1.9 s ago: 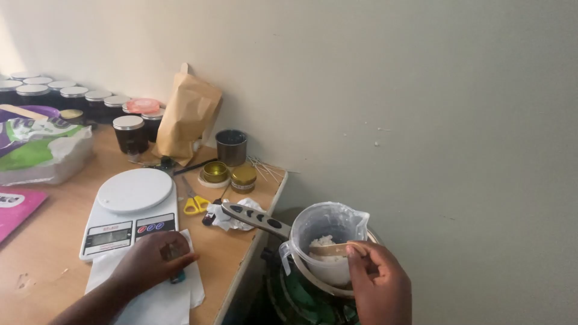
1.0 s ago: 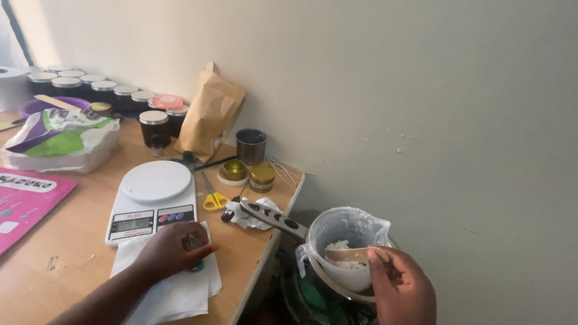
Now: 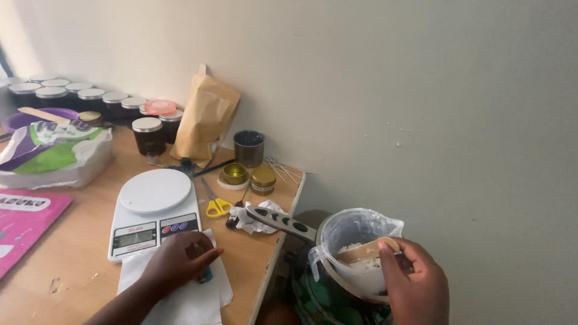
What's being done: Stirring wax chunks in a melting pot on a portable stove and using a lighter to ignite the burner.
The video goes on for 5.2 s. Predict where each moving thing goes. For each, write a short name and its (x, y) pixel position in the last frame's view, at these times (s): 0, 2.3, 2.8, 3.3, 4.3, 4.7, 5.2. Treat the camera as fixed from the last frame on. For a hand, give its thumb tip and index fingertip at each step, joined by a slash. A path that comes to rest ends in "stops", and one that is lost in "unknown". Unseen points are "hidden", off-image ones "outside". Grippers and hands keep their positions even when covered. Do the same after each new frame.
wooden stirring stick: (368, 251) (372, 253) (373, 256) (373, 255) (364, 259) (363, 256) (393, 253)
right hand: (382, 246)/(382, 245) (388, 254)/(385, 248) (392, 259)/(388, 250) (393, 255)/(391, 248) (374, 257)/(370, 254) (372, 259)/(367, 249) (429, 252)/(421, 246)

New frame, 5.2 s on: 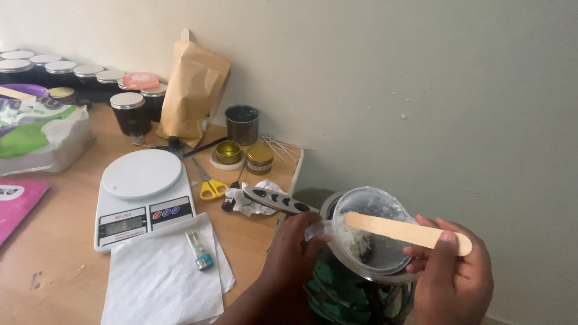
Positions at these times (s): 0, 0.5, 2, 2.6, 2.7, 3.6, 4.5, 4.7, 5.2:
wooden stirring stick: (406, 233) (371, 242) (374, 240) (380, 232) (380, 238) (383, 228) (376, 228) (382, 233) (371, 236)
clear plastic jug of wax chunks: (372, 229) (374, 229) (374, 230) (372, 231) (372, 231) (363, 220) (369, 224) (368, 224) (364, 224)
left hand: (327, 236)/(321, 222) (325, 241)/(330, 223) (320, 238)/(331, 223) (315, 238)/(329, 222) (318, 237)/(329, 220) (322, 236)/(330, 220) (335, 244)/(334, 223) (334, 243)/(332, 223) (337, 244)/(333, 229)
right hand: (449, 232)/(438, 225) (380, 239)/(367, 230) (384, 255)/(364, 240) (387, 234)/(383, 236) (389, 230)/(384, 238) (383, 216)/(384, 226) (384, 211)/(387, 209) (394, 215)/(389, 210) (383, 232)/(372, 227)

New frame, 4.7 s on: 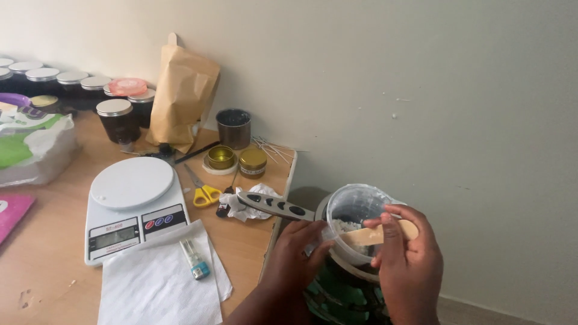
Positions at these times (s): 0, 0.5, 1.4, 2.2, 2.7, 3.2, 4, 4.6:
wooden stirring stick: (377, 235) (367, 237) (361, 233) (373, 226) (364, 234) (380, 225) (370, 228) (372, 231)
right hand: (389, 216)/(384, 211) (378, 233)/(367, 228) (372, 220)/(356, 226) (394, 213)/(375, 218) (377, 237)/(361, 226) (400, 215)/(388, 216) (380, 210)/(371, 225) (373, 214)/(379, 221)

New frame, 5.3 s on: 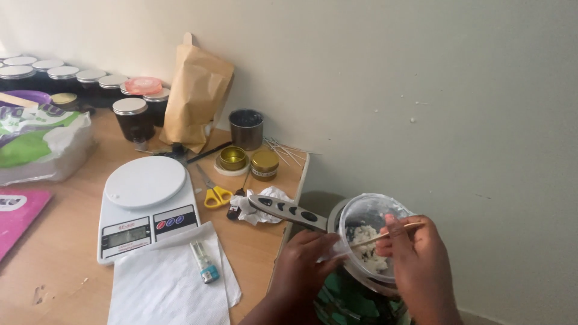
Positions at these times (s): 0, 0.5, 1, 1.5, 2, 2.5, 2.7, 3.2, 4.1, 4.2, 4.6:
wooden stirring stick: (385, 236) (402, 240) (407, 223) (400, 238) (381, 230) (391, 232) (406, 233) (391, 232) (390, 235) (393, 232) (389, 229)
right hand: (391, 215)/(389, 230) (398, 225)/(403, 235) (430, 208)/(426, 217) (422, 214)/(415, 223) (386, 217)/(389, 229) (389, 218)/(386, 230) (413, 212)/(411, 223) (389, 222)/(393, 230) (385, 226)/(390, 238) (392, 222)/(393, 227) (407, 214)/(398, 223)

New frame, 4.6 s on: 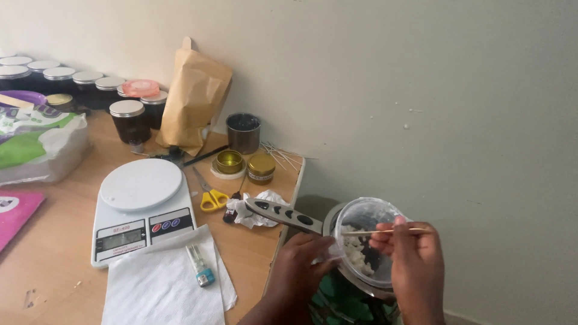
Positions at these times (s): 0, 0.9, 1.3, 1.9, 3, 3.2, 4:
wooden stirring stick: (384, 232) (410, 232) (378, 239) (391, 226) (393, 234) (400, 231) (387, 229)
right hand: (401, 218)/(393, 226) (431, 221)/(433, 226) (386, 228)/(378, 225) (404, 219)/(395, 221) (403, 218)/(402, 226) (413, 216)/(412, 224) (416, 211)/(394, 215)

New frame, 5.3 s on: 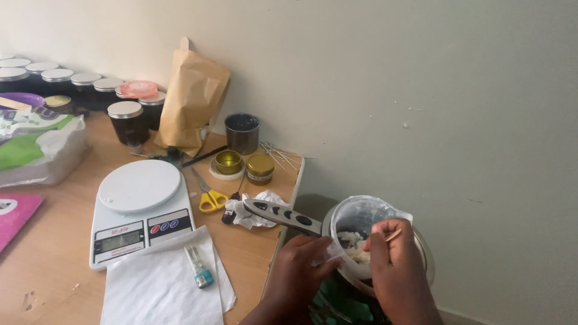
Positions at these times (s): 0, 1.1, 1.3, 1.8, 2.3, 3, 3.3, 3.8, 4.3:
wooden stirring stick: (379, 243) (388, 241) (390, 241) (381, 244) (376, 238) (387, 238) (393, 247) (392, 241) (401, 240)
clear plastic jug of wax chunks: (368, 236) (370, 237) (371, 238) (371, 241) (364, 239) (370, 244) (377, 251) (374, 251) (375, 241)
left hand: (339, 262)/(334, 246) (339, 264)/(335, 240) (338, 264)/(335, 240) (337, 261)/(335, 240) (335, 259)/(332, 238) (340, 264)/(333, 243) (344, 264)/(331, 235) (333, 258)/(339, 255) (348, 246)/(338, 254)
right hand: (377, 228)/(376, 235) (391, 222)/(388, 229) (410, 224)/(404, 227) (396, 230)/(390, 233) (386, 216)/(383, 222) (395, 219)/(395, 221) (399, 231)/(404, 224) (397, 228)/(402, 219) (410, 221)/(412, 235)

